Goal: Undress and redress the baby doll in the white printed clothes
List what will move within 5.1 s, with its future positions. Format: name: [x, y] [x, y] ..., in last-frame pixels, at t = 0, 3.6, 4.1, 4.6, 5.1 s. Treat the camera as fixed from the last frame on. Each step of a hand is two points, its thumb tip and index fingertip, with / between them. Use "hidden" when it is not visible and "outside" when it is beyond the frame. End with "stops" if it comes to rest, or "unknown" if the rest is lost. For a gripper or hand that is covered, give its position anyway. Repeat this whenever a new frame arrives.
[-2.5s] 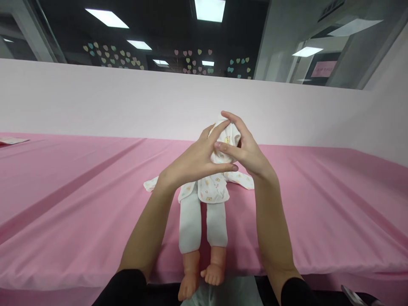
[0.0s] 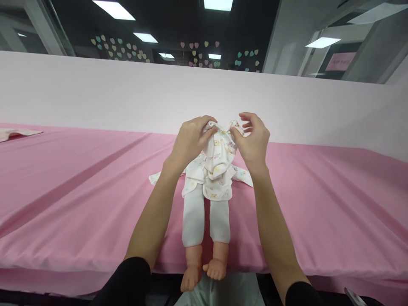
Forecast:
white printed baby pants: [219, 151] [255, 178] [246, 167] [221, 155] [228, 153]
left hand: [215, 127]/[217, 126] [296, 276]/[298, 267] [264, 200]/[279, 206] [205, 142]/[221, 133] [215, 138]/[225, 128]

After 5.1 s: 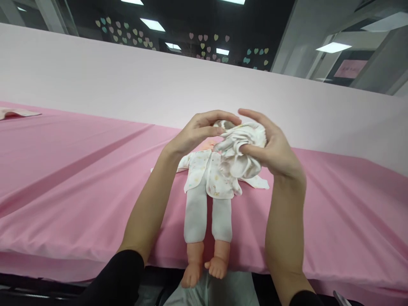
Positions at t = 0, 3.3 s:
left hand: [228, 135]/[238, 125] [219, 168]/[229, 168]

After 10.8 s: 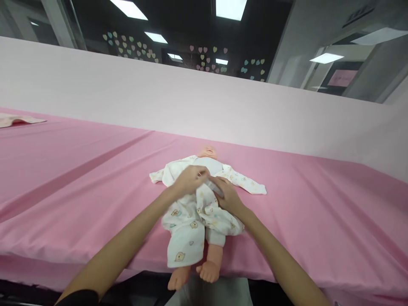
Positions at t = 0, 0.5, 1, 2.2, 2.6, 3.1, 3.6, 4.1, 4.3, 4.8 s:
white printed baby pants: [196, 217] [197, 222] [195, 226] [198, 217] [198, 212] [197, 212] [197, 216] stops
white printed baby jacket: [188, 166] [231, 180] [182, 170] stops
left hand: [206, 174]/[207, 179] [218, 199]/[204, 199] [215, 180]/[206, 189] [209, 182]/[206, 180] [205, 188]/[210, 181] [207, 177]/[208, 178] [204, 197]/[206, 187] [209, 180]/[212, 183] [211, 184]/[212, 186] [210, 191]/[215, 185]
right hand: [214, 191]/[209, 180] [239, 179]/[241, 189] [204, 213]/[203, 206] [210, 192]/[209, 192] [213, 189]/[208, 189] [212, 194]/[207, 184] [212, 193]/[207, 187] [208, 197]/[205, 188] [210, 193]/[208, 183] [211, 202]/[206, 196]

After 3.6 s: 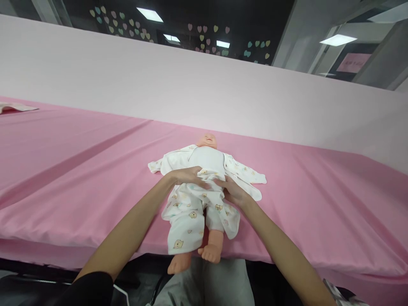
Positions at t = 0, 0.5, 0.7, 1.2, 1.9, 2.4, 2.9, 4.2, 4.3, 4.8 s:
left hand: [203, 185]/[205, 176] [209, 168]/[211, 172] [211, 173]/[212, 175] [210, 180]/[215, 174] [210, 183]/[213, 173] [208, 182]/[216, 173] [212, 185]/[219, 174] [208, 187]/[215, 174] [207, 187]/[216, 173] [207, 179]/[214, 168]
right hand: [212, 182]/[207, 176] [208, 185]/[205, 177] [210, 182]/[208, 173] [210, 191]/[206, 184] [212, 178]/[208, 174] [213, 182]/[208, 173] [215, 184]/[208, 174] [215, 192]/[212, 168] [215, 188]/[213, 167] [213, 175]/[213, 163]

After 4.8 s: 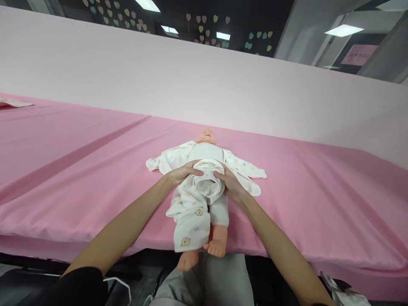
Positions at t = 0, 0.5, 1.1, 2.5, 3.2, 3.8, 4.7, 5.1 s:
white printed baby pants: [196, 198] [197, 198] [195, 201] [194, 197] [196, 198] [199, 206] [197, 201] [200, 199]
left hand: [206, 175]/[213, 164] [208, 175]/[213, 166] [201, 180]/[209, 166] [200, 172]/[188, 170] [206, 174]/[201, 171] [211, 187]/[218, 176] [207, 164]/[204, 160] [206, 158]/[206, 158]
right hand: [212, 171]/[212, 159] [212, 178]/[210, 164] [220, 186]/[211, 167] [222, 187]/[213, 172] [223, 179]/[237, 161] [216, 176]/[213, 163] [221, 184]/[212, 181] [223, 181]/[217, 174]

